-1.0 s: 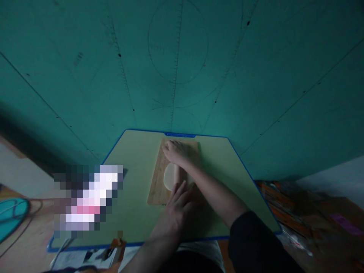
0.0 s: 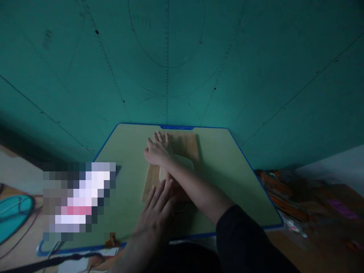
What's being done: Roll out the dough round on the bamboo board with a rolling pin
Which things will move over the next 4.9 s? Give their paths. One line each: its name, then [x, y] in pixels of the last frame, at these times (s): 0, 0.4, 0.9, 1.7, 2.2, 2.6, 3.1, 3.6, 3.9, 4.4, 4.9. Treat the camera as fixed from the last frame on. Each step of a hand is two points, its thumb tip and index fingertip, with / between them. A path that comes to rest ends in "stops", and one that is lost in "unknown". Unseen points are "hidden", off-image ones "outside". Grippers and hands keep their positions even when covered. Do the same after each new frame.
wooden rolling pin: [164, 171] [172, 170] [175, 170] [178, 170] [170, 172] [169, 173] [165, 177] [173, 176] [170, 177] [170, 174] [173, 173]
left hand: [172, 207]/[178, 193] [187, 207]/[192, 202] [191, 207]/[197, 193] [193, 205]/[204, 191] [176, 206]/[185, 197] [174, 208]/[183, 197] [163, 218]/[177, 200] [184, 219]/[192, 205] [172, 223]/[186, 206] [183, 216]/[191, 202] [188, 206]/[197, 192]
right hand: [145, 148]/[148, 139] [154, 149]/[155, 140] [162, 148]/[164, 139] [168, 149]/[166, 139] [159, 149]/[159, 141] [157, 152]/[155, 146] [147, 153]/[146, 148] [164, 155]/[161, 146] [159, 152]/[158, 146] [155, 155]/[155, 150] [161, 156]/[158, 147]

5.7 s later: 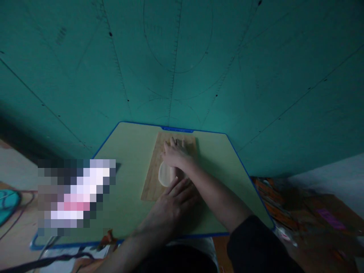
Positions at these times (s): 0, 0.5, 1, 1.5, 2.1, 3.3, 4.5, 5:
wooden rolling pin: [173, 173] [176, 174] [169, 174] [181, 172] [161, 173] [171, 167] stops
left hand: [190, 212]/[202, 197] [198, 208]/[204, 201] [180, 204]/[191, 196] [200, 203]/[205, 203] [173, 209]/[184, 205] [172, 218]/[187, 207] [184, 216]/[204, 201] [186, 213]/[199, 204]
right hand: [162, 152]/[163, 146] [165, 150]/[165, 143] [157, 150]/[159, 148] [178, 150]/[176, 139] [151, 141]/[154, 140] [166, 145]/[163, 137] [161, 141]/[166, 137] [155, 139]/[163, 134]

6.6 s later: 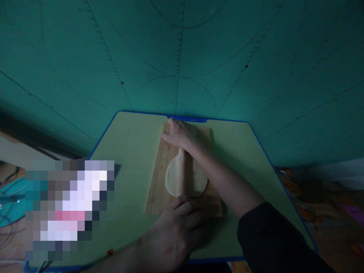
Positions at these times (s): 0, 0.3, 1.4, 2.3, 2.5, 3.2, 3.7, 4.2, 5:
wooden rolling pin: [181, 171] [181, 171] [183, 166] [179, 166] [179, 167] [186, 172] [188, 169] [183, 171] [194, 173]
left hand: [204, 241]/[207, 238] [205, 242]/[206, 237] [211, 231]/[217, 221] [184, 212]/[200, 204] [192, 222]/[213, 213] [207, 230]/[222, 223] [214, 224]/[221, 216] [203, 224]/[222, 207] [236, 239]/[241, 229]
right hand: [164, 132]/[168, 125] [165, 133]/[168, 124] [172, 133]/[171, 125] [165, 133]/[166, 128] [168, 134]/[170, 129] [176, 136]/[175, 128] [181, 135]/[181, 128] [160, 133]/[166, 129] [180, 136]/[180, 126]

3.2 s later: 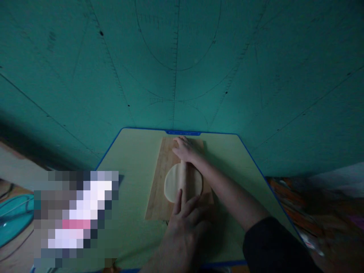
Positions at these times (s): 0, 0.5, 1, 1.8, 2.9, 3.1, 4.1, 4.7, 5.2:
wooden rolling pin: [183, 180] [185, 177] [180, 179] [190, 181] [190, 183] [191, 182] [189, 178] [180, 185] [181, 184]
left hand: [202, 234]/[216, 226] [209, 228]/[215, 220] [199, 228]/[215, 211] [228, 240]/[233, 231] [221, 249]/[230, 246] [225, 251]/[224, 248] [190, 218]/[204, 211] [156, 187]/[167, 171] [165, 169]/[166, 165]
right hand: [173, 147]/[172, 141] [178, 147]/[178, 141] [160, 145]/[164, 141] [178, 148]/[177, 139] [177, 149]/[176, 140] [180, 148]/[179, 140] [185, 153]/[179, 144] [203, 173]/[198, 161] [199, 173]/[199, 159]

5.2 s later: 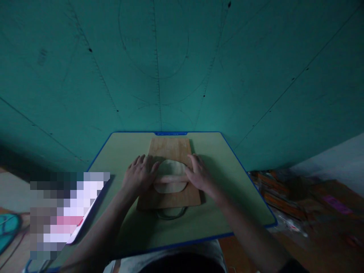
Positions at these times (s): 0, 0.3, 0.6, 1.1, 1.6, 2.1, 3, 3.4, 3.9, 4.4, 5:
wooden rolling pin: [170, 179] [169, 181] [170, 174] [172, 170] [172, 166] [169, 169] [170, 164] [171, 161] [170, 158] stops
left hand: [154, 167]/[155, 163] [154, 166]/[156, 163] [157, 157]/[155, 156] [158, 152]/[155, 152] [156, 144]/[152, 145] unknown
right hand: [186, 168]/[186, 156] [185, 167]/[186, 155] [188, 157]/[186, 150] [187, 151]/[186, 145] [187, 145]/[186, 142] [178, 159]/[177, 153] [180, 149]/[178, 140] [180, 145]/[179, 139] [179, 139]/[178, 137] [180, 133]/[178, 135] [178, 137]/[176, 137]

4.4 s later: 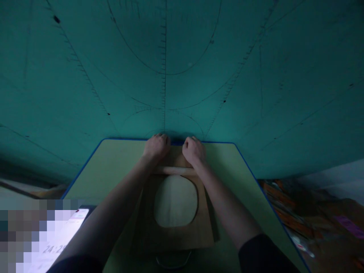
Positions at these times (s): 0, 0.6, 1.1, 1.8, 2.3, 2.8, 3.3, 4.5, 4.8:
wooden rolling pin: [174, 171] [173, 174] [173, 195] [172, 200] [171, 199] [172, 220] [172, 205] [177, 200] [175, 207]
left hand: [168, 138]/[166, 142] [168, 143]/[167, 147] [164, 182]/[161, 179] [168, 195]/[166, 191] [166, 195]/[164, 192] [168, 241]/[164, 209] [168, 203]/[167, 184] [147, 188]/[129, 210] [148, 201]/[123, 223]
right hand: [187, 143]/[184, 145] [185, 149]/[182, 149] [184, 182]/[180, 173] [177, 182]/[172, 172] [174, 183]/[171, 174] [181, 236]/[176, 204] [182, 203]/[179, 182] [203, 196]/[216, 212] [200, 201]/[216, 214]

